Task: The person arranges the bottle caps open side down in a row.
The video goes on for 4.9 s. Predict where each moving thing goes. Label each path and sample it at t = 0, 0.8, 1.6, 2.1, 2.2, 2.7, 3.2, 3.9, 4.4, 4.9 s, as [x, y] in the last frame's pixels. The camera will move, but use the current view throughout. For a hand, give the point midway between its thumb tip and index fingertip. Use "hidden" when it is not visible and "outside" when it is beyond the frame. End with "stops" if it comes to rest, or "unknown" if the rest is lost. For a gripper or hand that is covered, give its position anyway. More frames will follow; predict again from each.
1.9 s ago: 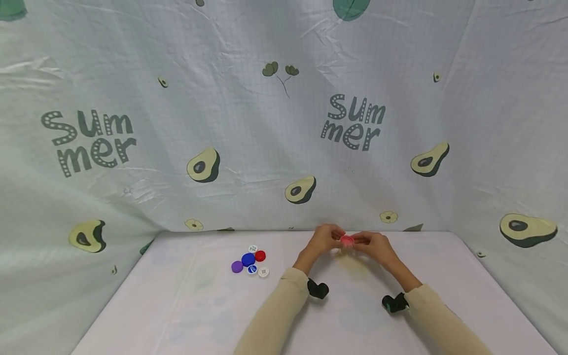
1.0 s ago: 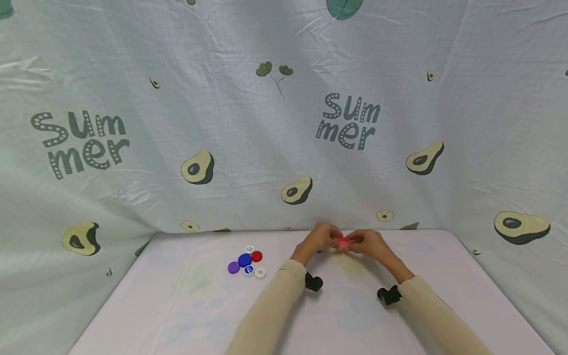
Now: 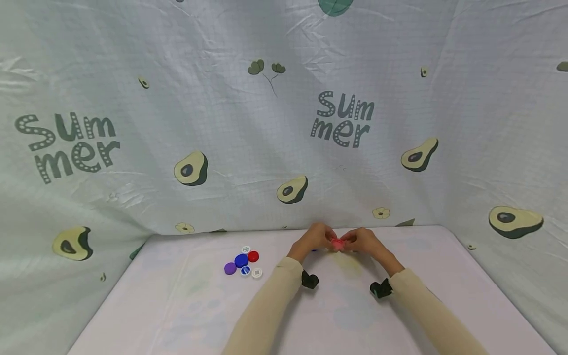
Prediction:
white bottle cap with gray mark: [257, 273] [257, 273] [257, 273] [257, 273] [257, 273] [257, 272] [256, 273] [261, 263] [265, 257] [270, 252]
left hand: [333, 246] [302, 244] [240, 263] [246, 274] [248, 273] [251, 274] [251, 277] [256, 266] [259, 257] [263, 251]
right hand: [338, 245] [331, 242] [274, 269] [256, 272] [256, 272] [256, 274] [256, 274] [261, 265] [264, 258] [267, 252]

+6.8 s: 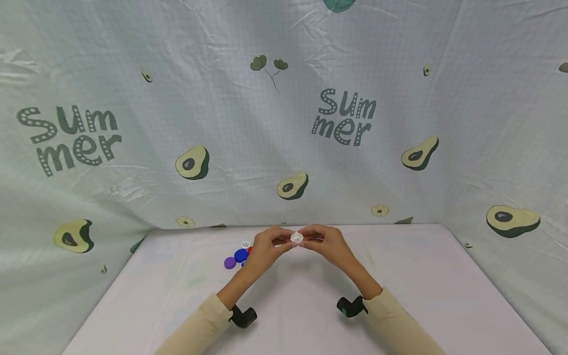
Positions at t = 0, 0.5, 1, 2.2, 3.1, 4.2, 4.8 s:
white bottle cap with gray mark: [296, 238] [307, 238] [320, 238] [340, 234] [345, 231] [349, 234] [348, 235]
left hand: [292, 241] [304, 242] [317, 242] [335, 235] [340, 233] stops
right hand: [296, 239] [307, 241] [320, 241] [340, 236] [344, 232] [349, 235] [347, 236]

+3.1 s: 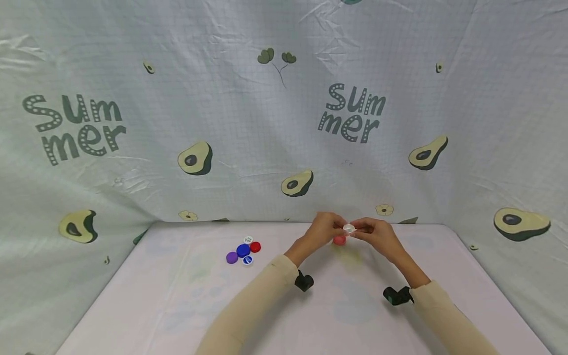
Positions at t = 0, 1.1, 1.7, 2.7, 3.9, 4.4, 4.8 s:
left hand: [344, 231] [348, 233] [347, 233] [347, 239] [315, 229] [268, 240] [244, 247]
right hand: [347, 230] [352, 233] [351, 234] [351, 238] [351, 235] [318, 245] [285, 254]

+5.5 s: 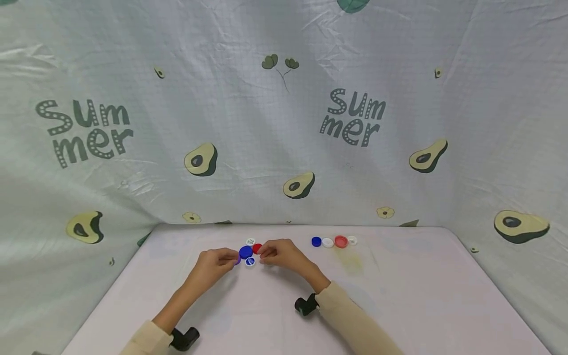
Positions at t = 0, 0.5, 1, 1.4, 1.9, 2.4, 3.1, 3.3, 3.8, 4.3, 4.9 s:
white bottle cap with blue logo: [250, 262] [250, 262] [251, 261] [250, 262] [251, 263] [250, 264] [249, 261] [251, 259] [253, 255] [257, 252] [265, 248]
left hand: [234, 260] [238, 266] [242, 264] [244, 264] [245, 265] [244, 267] [243, 262] [244, 261] [247, 256] [252, 253] [259, 251]
right hand: [256, 259] [251, 262] [251, 262] [251, 263] [250, 264] [250, 266] [249, 263] [250, 262] [252, 256] [257, 253] [265, 252]

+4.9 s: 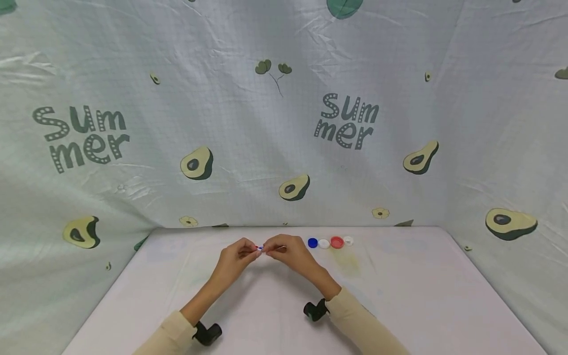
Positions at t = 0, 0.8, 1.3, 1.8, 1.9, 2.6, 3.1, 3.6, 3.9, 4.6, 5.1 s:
white bottle cap with blue logo: [261, 249] [274, 242] [289, 241] [297, 243] [299, 243] [310, 243] [316, 243] [316, 244] [317, 245] [317, 247] [313, 249]
left hand: [255, 252] [269, 246] [284, 243] [292, 245] [293, 245] [305, 246] [312, 245] [311, 246] [311, 246] [312, 249] [308, 251]
right hand: [261, 253] [274, 242] [288, 243] [296, 245] [297, 245] [310, 244] [316, 245] [315, 246] [316, 246] [316, 248] [313, 251]

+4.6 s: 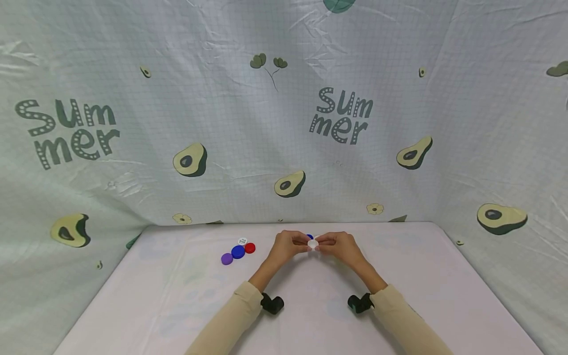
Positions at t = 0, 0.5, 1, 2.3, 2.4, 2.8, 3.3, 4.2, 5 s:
left hand: [307, 245] [304, 248] [301, 249] [229, 252] [224, 252] [218, 255] [222, 261] [224, 265] [225, 267]
right hand: [312, 244] [309, 247] [306, 249] [268, 253] [260, 254] [235, 261] [232, 260] [231, 263] [230, 265]

